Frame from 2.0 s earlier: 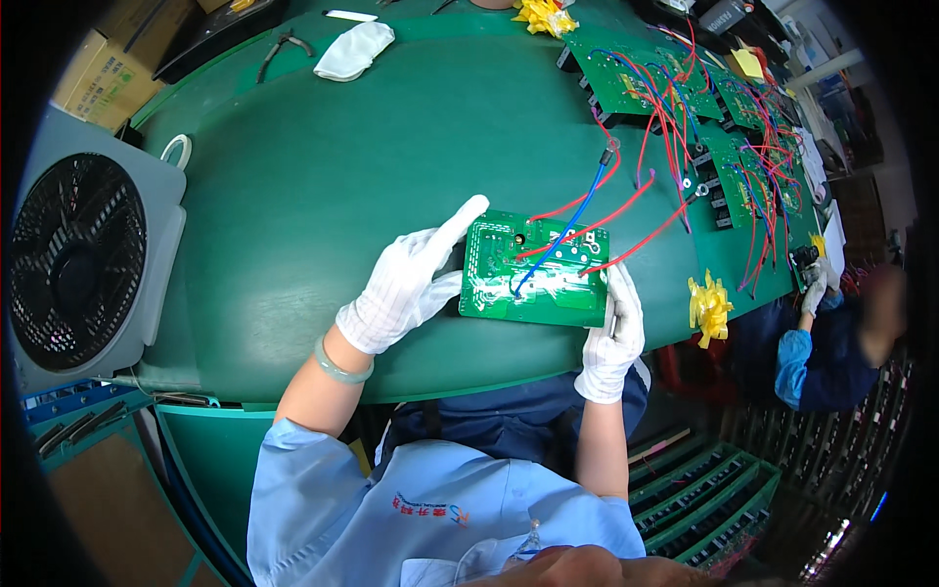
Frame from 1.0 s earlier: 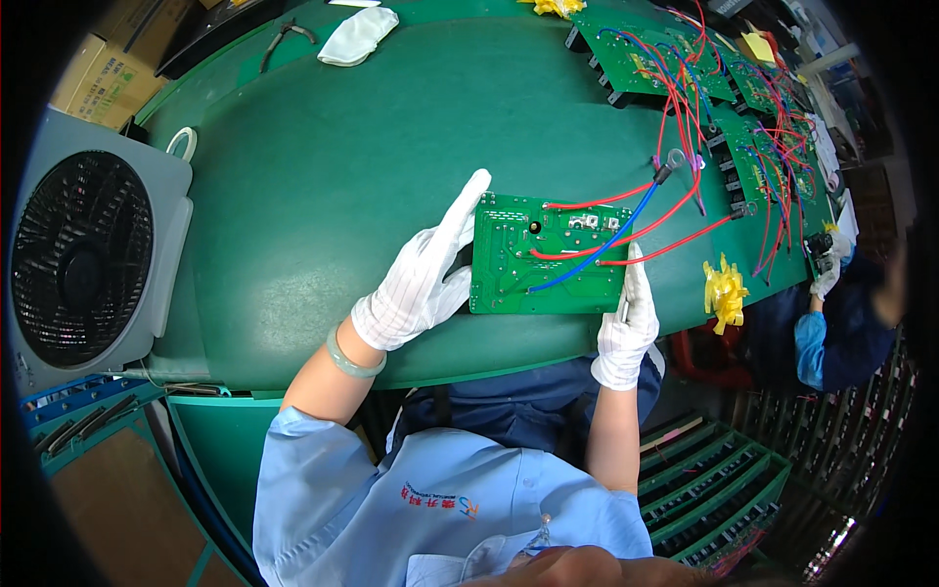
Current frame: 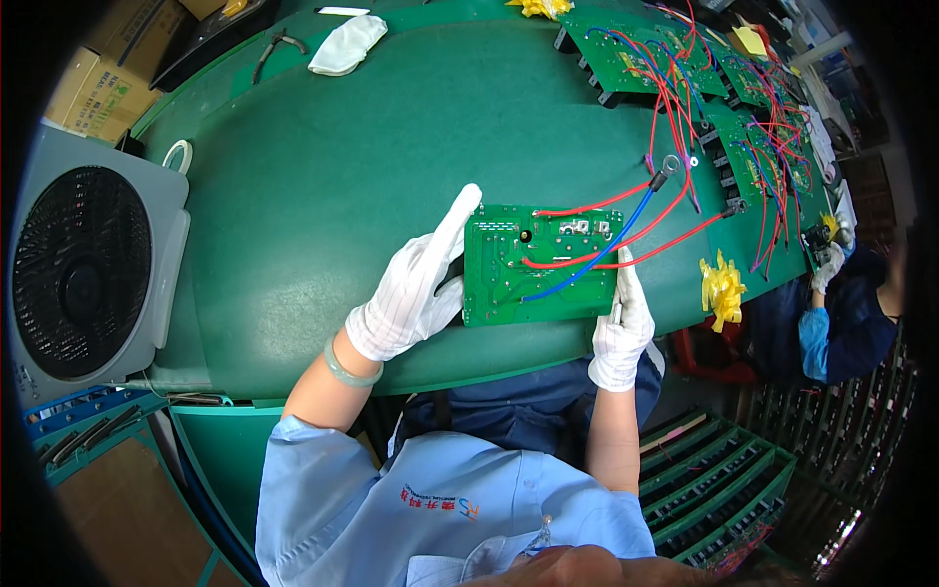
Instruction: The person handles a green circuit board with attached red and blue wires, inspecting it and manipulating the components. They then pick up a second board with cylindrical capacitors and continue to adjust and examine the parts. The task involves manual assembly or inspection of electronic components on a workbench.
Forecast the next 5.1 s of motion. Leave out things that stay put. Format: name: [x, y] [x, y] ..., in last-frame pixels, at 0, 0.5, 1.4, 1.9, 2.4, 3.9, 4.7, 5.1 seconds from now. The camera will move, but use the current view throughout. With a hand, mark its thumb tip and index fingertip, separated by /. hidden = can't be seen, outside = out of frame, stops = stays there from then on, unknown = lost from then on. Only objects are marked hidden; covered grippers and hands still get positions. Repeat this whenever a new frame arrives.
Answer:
green circuit board with capacitors and wires: [541, 264] [538, 267] [532, 258] [536, 253] [536, 261] [512, 292] [506, 312] [511, 312]
metal tweezers: [619, 311] [613, 309] [607, 312] [651, 319] [659, 298] [610, 376] [584, 285] [557, 271]
left hand: [468, 276]/[471, 194] [463, 278]/[467, 195] [465, 272]/[465, 179] [500, 278]/[493, 223] [480, 257]/[485, 215] [452, 245]/[463, 227] [471, 255]/[476, 248] [475, 259]/[477, 246]
right hand: [615, 303]/[623, 252] [604, 294]/[613, 252] [603, 292]/[609, 254] [649, 288]/[656, 256] [640, 273]/[639, 246] [588, 368]/[586, 345] [578, 295]/[569, 275] [567, 291]/[550, 274]

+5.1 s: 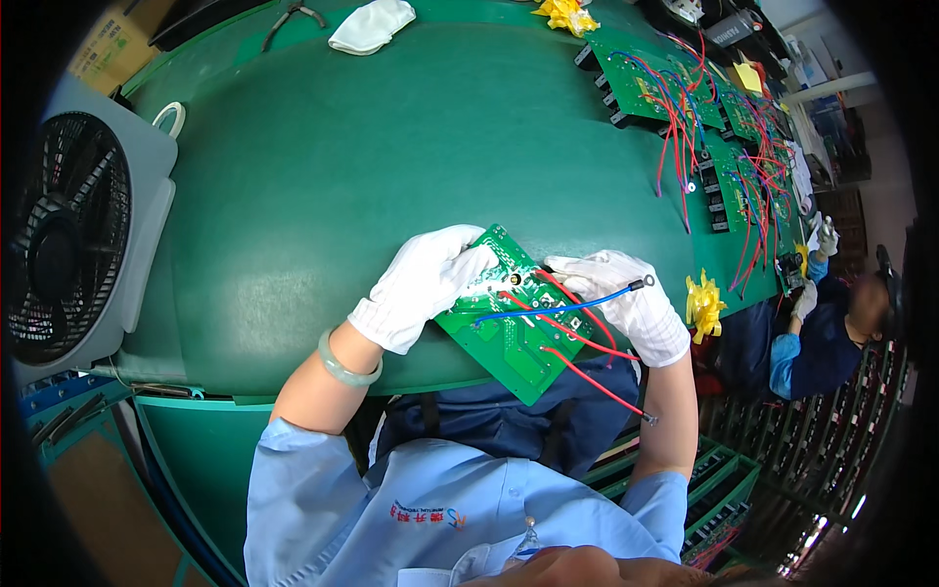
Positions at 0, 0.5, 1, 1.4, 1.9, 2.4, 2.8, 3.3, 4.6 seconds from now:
green circuit board with capacitors and wires: [515, 314] [516, 315] [517, 314] [518, 313] [514, 314] [511, 316] [509, 336] [512, 359] [559, 318]
metal tweezers: [566, 277] [577, 279] [580, 276] [576, 278] [572, 281] [583, 302] [593, 353] [578, 383] [621, 370]
left hand: [484, 259]/[484, 247] [482, 260]/[484, 245] [484, 260]/[486, 247] [484, 261]/[484, 249] [486, 260]/[485, 245] [485, 257]/[481, 242] [475, 280]/[489, 251] [476, 307]/[490, 283] [502, 310]/[504, 304]
right hand: [575, 298]/[560, 280] [588, 293]/[573, 278] [587, 286]/[573, 276] [587, 278]/[579, 264] [584, 286]/[571, 277] [581, 313]/[580, 290] [584, 361]/[593, 330] [567, 386]/[581, 350] [605, 356]/[612, 335]

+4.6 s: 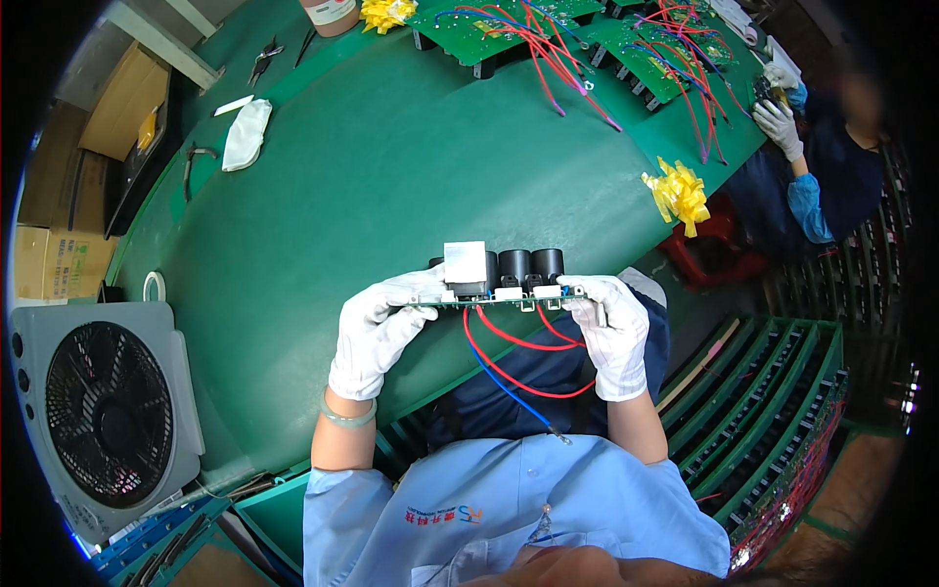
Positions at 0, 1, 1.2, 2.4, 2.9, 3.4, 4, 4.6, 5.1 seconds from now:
green circuit board with capacitors and wires: [496, 293] [508, 267] [503, 261] [494, 272] [495, 275] [495, 274] [483, 268] [489, 262] [468, 286]
metal tweezers: [599, 311] [605, 278] [602, 272] [615, 338] [600, 323] hidden hidden hidden [608, 260]
left hand: [428, 316]/[432, 308] [434, 292]/[429, 257] [430, 283]/[420, 257] [421, 273]/[409, 226] [424, 279]/[429, 233] [416, 282]/[405, 285] [415, 280]/[415, 271] [433, 292]/[414, 287] [435, 280]/[418, 238]
right hand: [577, 304]/[568, 281] [573, 265]/[586, 269] [572, 256]/[579, 258] [592, 317]/[596, 287] [584, 302]/[572, 282] [572, 243]/[559, 228] [552, 239]/[551, 223] [562, 238]/[558, 218] [577, 265]/[572, 230]

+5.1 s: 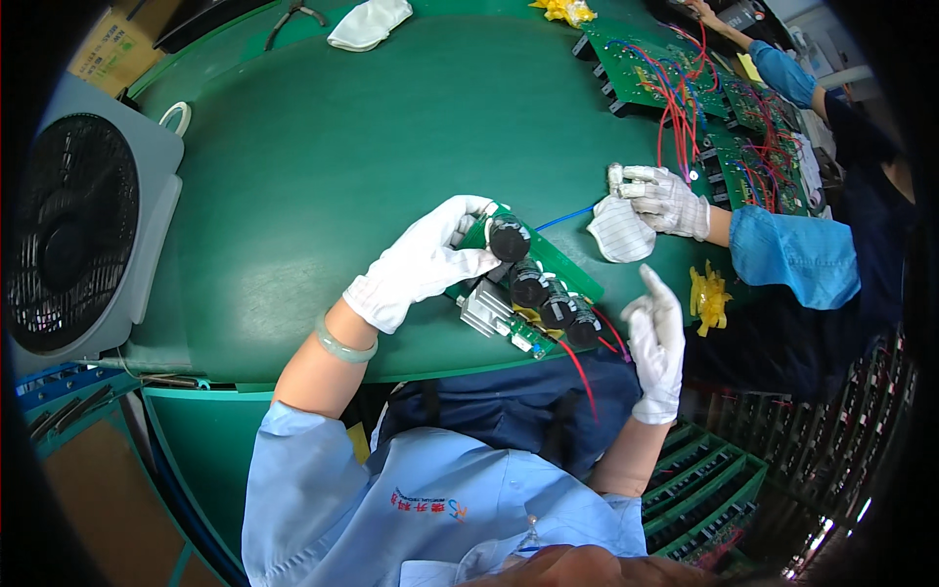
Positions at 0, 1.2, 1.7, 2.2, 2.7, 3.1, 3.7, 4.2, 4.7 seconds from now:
metal tweezers: [647, 323] [642, 300] [565, 382] [561, 349] [555, 340] [553, 338] [552, 337] [546, 330] [544, 331]
left hand: [502, 264]/[498, 216] [497, 258]/[497, 216] [495, 257]/[483, 210] [490, 255]/[472, 211] stops
right hand: [621, 314]/[629, 282] [627, 297]/[643, 280] [548, 384]/[560, 369] [563, 357]/[571, 340] [562, 359]/[562, 330] stops

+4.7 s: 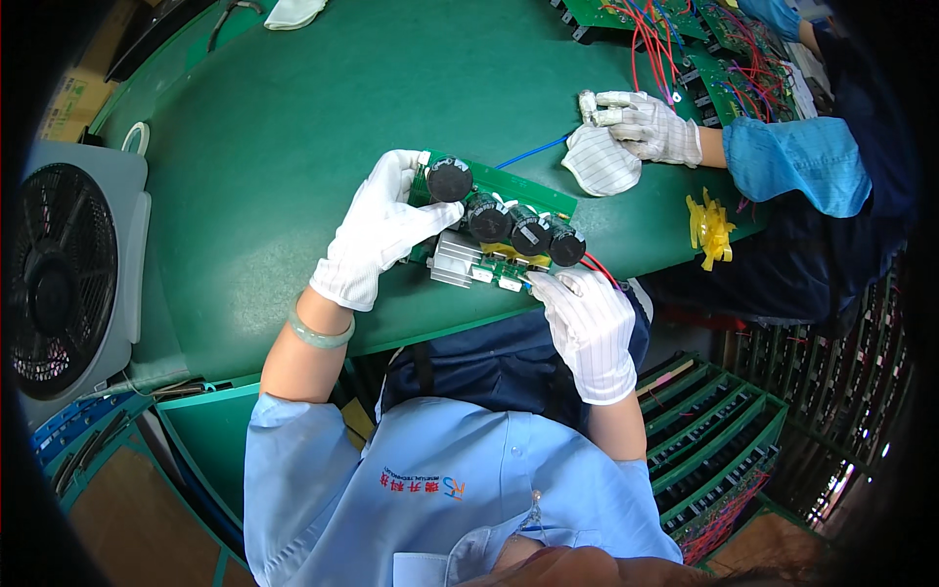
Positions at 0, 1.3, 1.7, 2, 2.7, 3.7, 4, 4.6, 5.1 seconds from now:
metal tweezers: [528, 279] [529, 276] [530, 278] [532, 281] [528, 279] [530, 274] [529, 272] [512, 275] [550, 287]
right hand: [555, 307]/[540, 275] [551, 302]/[541, 275] [546, 297]/[542, 273] [543, 299]/[542, 275] [543, 302]/[542, 275] [549, 300]/[538, 277] [550, 302]/[536, 274] [539, 301]/[529, 272] [572, 303]/[565, 279]

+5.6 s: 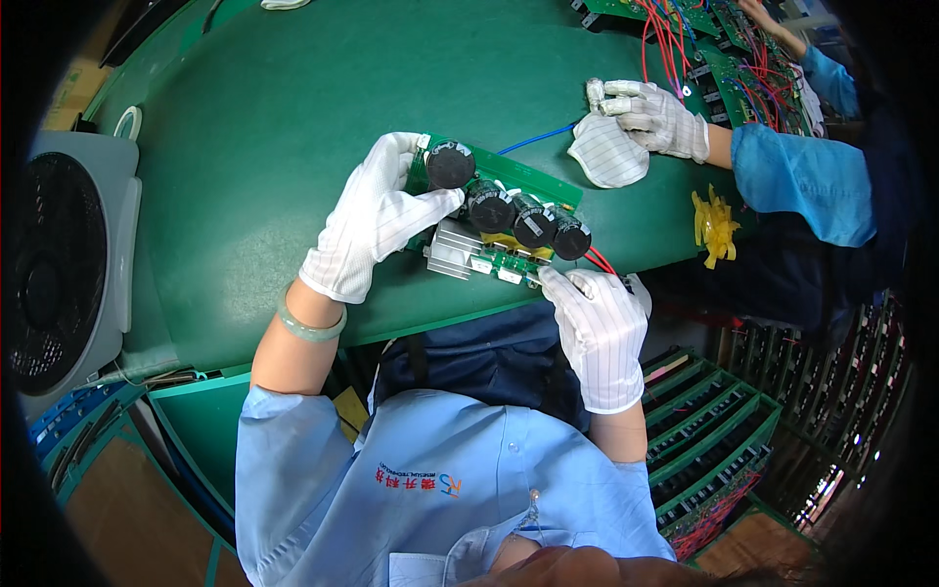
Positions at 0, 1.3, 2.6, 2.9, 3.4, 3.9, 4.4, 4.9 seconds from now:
metal tweezers: [540, 279] [541, 275] [561, 275] [555, 274] [545, 268] [646, 299] [699, 282] [597, 313]
right hand: [564, 301]/[554, 271] [565, 297]/[552, 271] [579, 302]/[569, 267] [579, 302]/[565, 265] [577, 305]/[561, 267] [637, 292]/[646, 282] [691, 283]/[703, 264] [592, 319]/[596, 288]

